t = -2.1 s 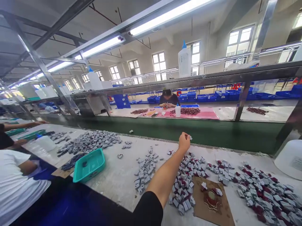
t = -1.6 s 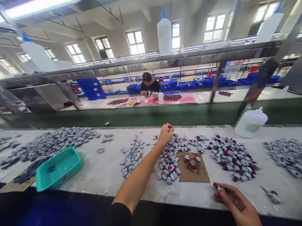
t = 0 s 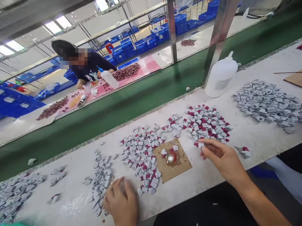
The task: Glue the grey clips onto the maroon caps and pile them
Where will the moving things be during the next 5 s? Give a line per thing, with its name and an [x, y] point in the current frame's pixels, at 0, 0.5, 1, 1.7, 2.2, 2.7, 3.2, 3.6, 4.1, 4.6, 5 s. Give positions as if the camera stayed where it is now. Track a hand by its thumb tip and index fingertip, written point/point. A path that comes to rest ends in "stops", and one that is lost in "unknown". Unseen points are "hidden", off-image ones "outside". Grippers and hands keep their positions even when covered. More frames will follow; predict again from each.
maroon cap with grey body: [199, 145] hidden hidden [193, 157] [193, 157] [190, 153] [186, 152] [181, 155] [172, 160] [175, 157] [173, 160]
grey clip: hidden hidden hidden [142, 164] [137, 170] [132, 175] [127, 180] [128, 179] [124, 175] [158, 163] [166, 159]
right hand: [200, 144]/[196, 141] [174, 88]/[178, 83] [189, 110]/[190, 109] [191, 157]/[191, 157] [194, 160]/[195, 158] [192, 157]/[194, 156] [188, 154]/[187, 152] [182, 155]/[182, 154] [177, 160]/[170, 162] [177, 157]/[173, 154] [176, 160]/[170, 157]

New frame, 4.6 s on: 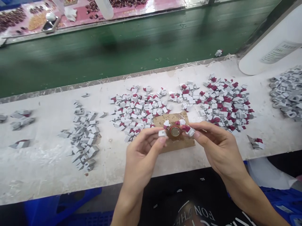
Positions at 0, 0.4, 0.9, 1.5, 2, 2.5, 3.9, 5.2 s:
maroon cap with grey body: [189, 131] [186, 134] [185, 140] hidden hidden hidden hidden hidden
grey clip: [162, 133] [175, 131] [178, 139] hidden hidden hidden hidden hidden
maroon cap with grey body: hidden hidden hidden hidden [206, 116] hidden [190, 131] [130, 117]
grey clip: hidden hidden hidden hidden hidden [85, 155] [158, 137] hidden
left hand: [165, 134]/[162, 131] [180, 134]/[181, 130] [181, 138]/[181, 134] [133, 115]/[129, 111] [98, 141]/[90, 141] [91, 149]/[83, 148] [161, 138]/[159, 135] [132, 119]/[132, 116]
right hand: [190, 132]/[188, 127] [189, 135]/[185, 129] [188, 139]/[182, 134] [210, 111]/[210, 109] [210, 116]/[207, 115] unknown

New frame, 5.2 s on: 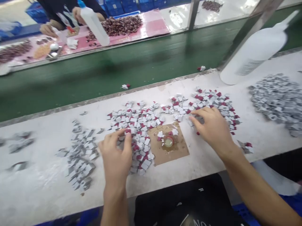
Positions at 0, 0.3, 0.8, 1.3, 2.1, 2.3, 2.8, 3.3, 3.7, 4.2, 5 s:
maroon cap with grey body: hidden [199, 114] [189, 144] [191, 141] [198, 110] [191, 107] [202, 114] [211, 117] [216, 126] [192, 143] [173, 146]
grey clip: hidden hidden hidden hidden hidden hidden hidden hidden [176, 104] [136, 155] [149, 156]
maroon cap with grey body: [202, 68] [202, 68] [202, 68] [202, 68] [202, 68] [195, 69] [178, 73] hidden hidden hidden hidden
left hand: [129, 133]/[129, 131] [104, 150]/[103, 142] [103, 158]/[100, 158] [96, 125]/[95, 122] [154, 71]/[150, 70] [173, 73]/[171, 73] [180, 75]/[179, 73] [208, 111]/[200, 108] [181, 103]/[184, 106] [139, 153]/[139, 149] [152, 157]/[151, 154]
right hand: [194, 117]/[192, 115] [199, 120]/[197, 114] [192, 149]/[189, 145] [194, 145]/[189, 141] [202, 109]/[196, 111] [196, 106]/[190, 109] [207, 114]/[200, 116] [216, 119]/[209, 118] [222, 126]/[216, 123] [199, 147]/[193, 144] [179, 148]/[171, 146]

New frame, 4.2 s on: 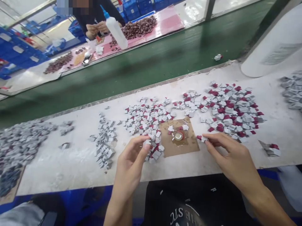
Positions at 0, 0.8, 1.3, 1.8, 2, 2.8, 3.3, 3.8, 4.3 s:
maroon cap with grey body: [201, 138] [181, 139] [185, 138] [183, 141] [180, 132] [163, 99] hidden hidden hidden
grey clip: [147, 143] [158, 145] [173, 137] [177, 140] [174, 131] hidden hidden hidden hidden
maroon cap with grey body: [218, 57] [218, 57] [218, 57] [218, 57] [218, 57] [174, 69] [184, 95] [208, 136] [199, 138]
left hand: [150, 141]/[150, 138] [161, 146]/[160, 144] [176, 138]/[177, 136] [182, 141]/[183, 138] [179, 132]/[180, 129] [163, 100]/[166, 100] [153, 108]/[155, 106] [110, 132]/[111, 129] [120, 134]/[118, 133]
right hand: [208, 142]/[202, 139] [187, 141]/[179, 139] [188, 139]/[184, 135] [186, 141]/[181, 137] [181, 132]/[175, 128] [171, 73]/[167, 70] [176, 94]/[182, 92] [202, 136]/[204, 135] [194, 136]/[196, 136]

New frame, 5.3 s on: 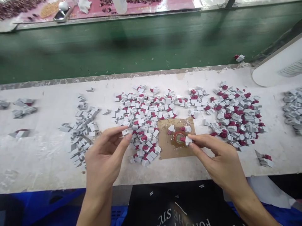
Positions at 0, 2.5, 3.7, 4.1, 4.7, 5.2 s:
maroon cap with grey body: hidden [217, 141] [194, 141] [184, 141] [193, 136] [196, 131]
grey clip: hidden hidden hidden [120, 136] [114, 129] [182, 129]
left hand: [131, 133]/[127, 128] [93, 124]/[93, 124] [107, 127]/[102, 123] [124, 141]/[119, 138] [125, 131]/[120, 126] [186, 131]/[190, 127]
right hand: [191, 143]/[186, 139] [217, 140]/[214, 141] [199, 145]/[193, 141] [192, 144]/[183, 142] [195, 137]/[192, 133] [199, 133]/[195, 125]

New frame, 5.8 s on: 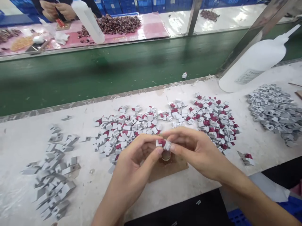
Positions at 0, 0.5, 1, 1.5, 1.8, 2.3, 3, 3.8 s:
maroon cap with grey body: [184, 75] [175, 76] [102, 146] [146, 171] [165, 175] [166, 171] [157, 171] [161, 169]
grey clip: hidden hidden hidden hidden hidden [71, 172] [117, 163] [164, 158]
left hand: [162, 144]/[164, 141] [132, 130]/[135, 126] [135, 132]/[138, 131] [121, 159]/[125, 150] [76, 178]/[69, 172] [72, 172]/[68, 173] [122, 164]/[118, 162] [170, 158]/[171, 155]
right hand: [166, 146]/[159, 135] [171, 79]/[174, 78] [142, 143]/[132, 136] [167, 161]/[161, 154] [179, 169]/[175, 163] [180, 164]/[172, 162] [175, 162]/[165, 165] [174, 157]/[165, 154]

